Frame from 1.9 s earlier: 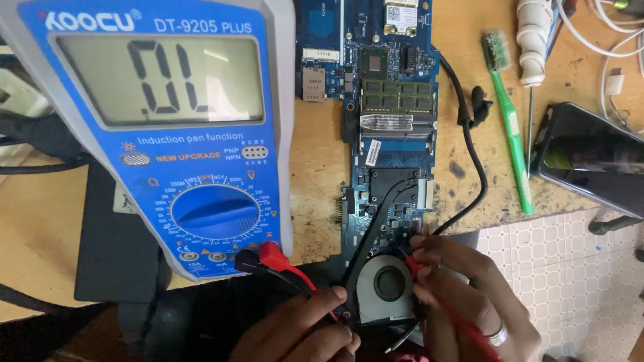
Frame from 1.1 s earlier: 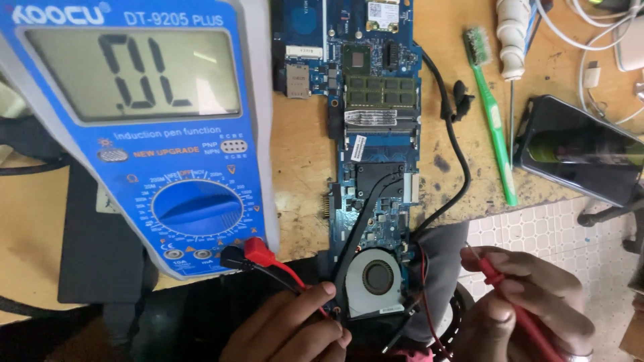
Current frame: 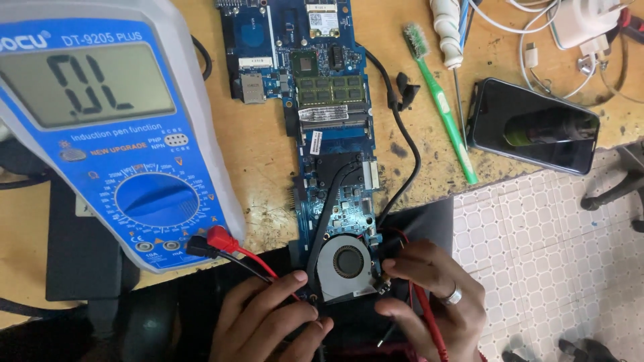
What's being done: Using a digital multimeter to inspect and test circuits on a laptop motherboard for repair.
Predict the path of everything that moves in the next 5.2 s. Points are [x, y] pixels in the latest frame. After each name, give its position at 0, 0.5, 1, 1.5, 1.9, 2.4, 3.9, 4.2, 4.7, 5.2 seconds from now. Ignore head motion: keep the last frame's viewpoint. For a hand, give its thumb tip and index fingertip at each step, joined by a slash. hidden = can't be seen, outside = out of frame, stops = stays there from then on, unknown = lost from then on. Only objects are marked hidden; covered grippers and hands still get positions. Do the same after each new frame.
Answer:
blue and grey digital multimeter: [116, 136] [116, 136] [116, 136] [116, 136] [116, 136] [116, 136] [116, 136] [116, 136] [126, 145] [147, 129]
red multimeter probe: [428, 317] [486, 277] [461, 315] [441, 347] [449, 347] [455, 341] [459, 323] [447, 314] [455, 314] [461, 309]
black multimeter probe: [318, 337] [314, 338] outside outside [376, 338] [395, 321] [405, 303] outside [121, 283] [146, 258]
DC power jack with short wire harness: [381, 285] [381, 286] [381, 286] [381, 286] [400, 293] [419, 284] hidden [393, 280] [383, 297] [383, 297]
black charger cable with barrel plug: [387, 333] [387, 333] [385, 333] [399, 320] [404, 314] [414, 306] hidden [402, 291] [387, 311] [387, 311]
left hand: [335, 318]/[327, 328] [323, 329]/[312, 351] [297, 360]/[308, 350] outside/[357, 345] [404, 315]/[408, 312] [426, 301]/[434, 294] [441, 314]/[434, 301] [307, 312]/[276, 309] [127, 246]/[171, 267] [138, 248]/[176, 264]
right hand: [385, 314]/[390, 269] [474, 249]/[459, 235] [402, 329]/[392, 325] [386, 342]/[393, 301] [397, 327]/[403, 309] [408, 319]/[412, 302] [417, 300]/[399, 285] [404, 296]/[396, 277] [419, 294]/[405, 271] [427, 287]/[410, 275]

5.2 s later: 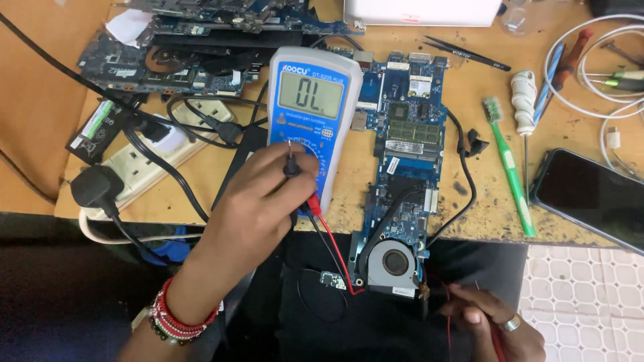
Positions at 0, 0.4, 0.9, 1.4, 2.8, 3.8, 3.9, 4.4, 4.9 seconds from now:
red multimeter probe: [495, 334] [509, 337] [510, 333] [509, 324] [501, 326] [508, 315] [509, 315] [505, 306] [504, 304]
black multimeter probe: [293, 181] [260, 186] [273, 177] [266, 181] [258, 186] [359, 260] [356, 255] stops
left hand: [289, 177]/[306, 187] [309, 171]/[275, 184] [304, 167]/[287, 177] [297, 172]/[284, 187] [289, 178]/[275, 164] [387, 254]/[381, 243] [382, 250]/[377, 243] stops
right hand: [466, 303]/[453, 292] [484, 306]/[469, 292] [487, 299]/[473, 286] [486, 295]/[473, 279] [478, 289]/[467, 271] [480, 285]/[481, 270] [480, 283]/[482, 269] [477, 278]/[481, 265] [480, 278]/[479, 263]

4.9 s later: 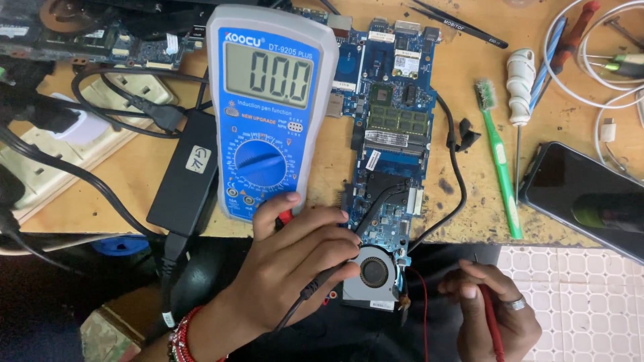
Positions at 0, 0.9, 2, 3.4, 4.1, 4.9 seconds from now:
red multimeter probe: [490, 312] [476, 267] [453, 260] [447, 258] [450, 256] [468, 246]
right hand: [466, 283]/[465, 264] [449, 264]/[458, 260] [424, 251]/[433, 245] [416, 246]/[424, 245] [418, 246]/[427, 245] [438, 247]/[447, 239]

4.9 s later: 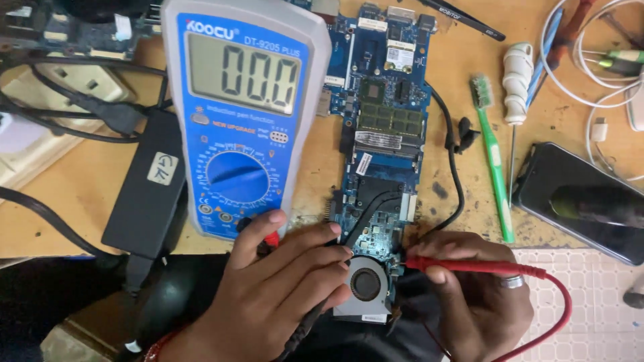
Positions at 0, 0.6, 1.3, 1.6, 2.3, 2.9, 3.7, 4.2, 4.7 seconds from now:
red multimeter probe: [465, 265] [464, 272] [457, 270] [464, 273] [465, 269] [463, 269] [516, 311] [431, 343] [438, 343]
black multimeter probe: [315, 312] [321, 311] [312, 315] [320, 313] [319, 309] [317, 309] [315, 313] [321, 315] [368, 361]
black charger cable with barrel plug: [390, 328] [390, 328] [390, 328] [390, 328] [390, 328] [390, 328] [390, 328] [397, 326] [407, 323]
left hand: [347, 293]/[345, 278] [351, 288]/[344, 280] [349, 292]/[345, 276] [351, 287]/[347, 275] [351, 290]/[344, 280] [351, 291]/[345, 278] [347, 299]/[345, 281] [342, 351]/[362, 305] outside
right hand: [433, 266]/[442, 256] [429, 273]/[434, 265] [427, 268]/[433, 264] [426, 269]/[435, 263] [433, 271]/[438, 264] [428, 268]/[433, 263] [512, 310]/[510, 301] [380, 329]/[403, 311] [408, 316]/[403, 310]

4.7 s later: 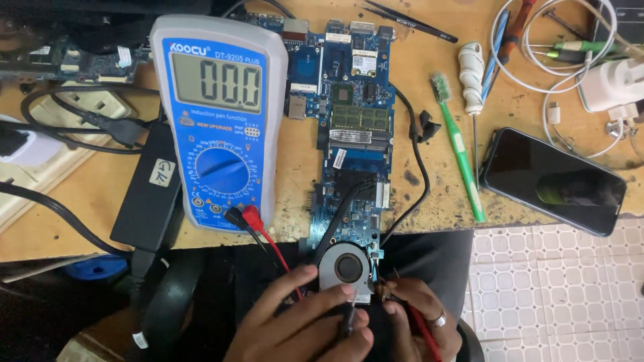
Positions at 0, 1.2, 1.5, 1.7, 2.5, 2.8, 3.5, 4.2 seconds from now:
red multimeter probe: [419, 322] [424, 306] [419, 315] [411, 319] [423, 313] [428, 321] [447, 302] [439, 303]
black multimeter probe: [345, 330] [334, 304] [337, 305] [337, 304] [334, 302] [335, 300] [350, 288] [345, 284]
DC power jack with short wire harness: [382, 291] [378, 292] [382, 283] [377, 284] [382, 282] [381, 281] [395, 285] [392, 284]
black charger cable with barrel plug: [388, 305] hidden hidden hidden hidden [393, 290] [411, 287] [407, 289]
left hand: [375, 338]/[369, 340] [366, 310]/[361, 311] [361, 318]/[357, 314] [366, 312]/[363, 309] [366, 303]/[352, 316] [363, 306]/[356, 312] [394, 286]/[386, 295] [394, 280]/[378, 301]
right hand: [390, 298]/[386, 293] [376, 282]/[376, 288] [379, 287]/[378, 286] [383, 294]/[367, 286] [391, 296]/[378, 286] [400, 293]/[399, 288] [431, 285]/[422, 281] [415, 292]/[407, 284]

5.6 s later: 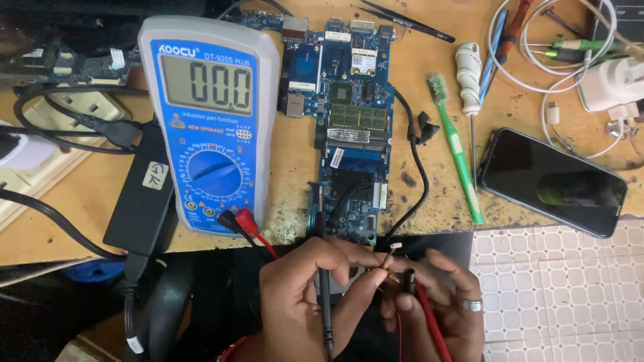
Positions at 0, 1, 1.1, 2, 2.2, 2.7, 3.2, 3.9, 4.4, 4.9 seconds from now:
red multimeter probe: [428, 314] [444, 324] [443, 324] [440, 319] [449, 309] [424, 308] [417, 297] [415, 293] stops
black multimeter probe: [325, 292] [325, 278] [325, 280] [331, 277] [333, 275] [281, 302] [317, 291] [322, 279] [326, 276] [324, 270]
DC power jack with short wire harness: [390, 276] [391, 286] [391, 286] [392, 285] [400, 270] [376, 268] [368, 264] [362, 258] stops
black charger cable with barrel plug: [409, 283] [404, 296] [404, 295] [401, 294] [412, 280] [383, 281] [378, 271] hidden hidden hidden
left hand: [380, 270]/[345, 285] [381, 271]/[343, 295] [381, 273]/[340, 297] [378, 275]/[376, 239] [308, 301]/[357, 219] [316, 306]/[294, 226] [347, 256]/[351, 240] [347, 246]/[342, 249] [349, 244]/[339, 247] [348, 240]/[339, 243]
right hand: [404, 298]/[428, 266] [400, 304]/[411, 303] [399, 300]/[408, 300] [397, 296]/[406, 289] [405, 281]/[415, 269] [383, 267]/[374, 262] [375, 264]/[371, 263] stops

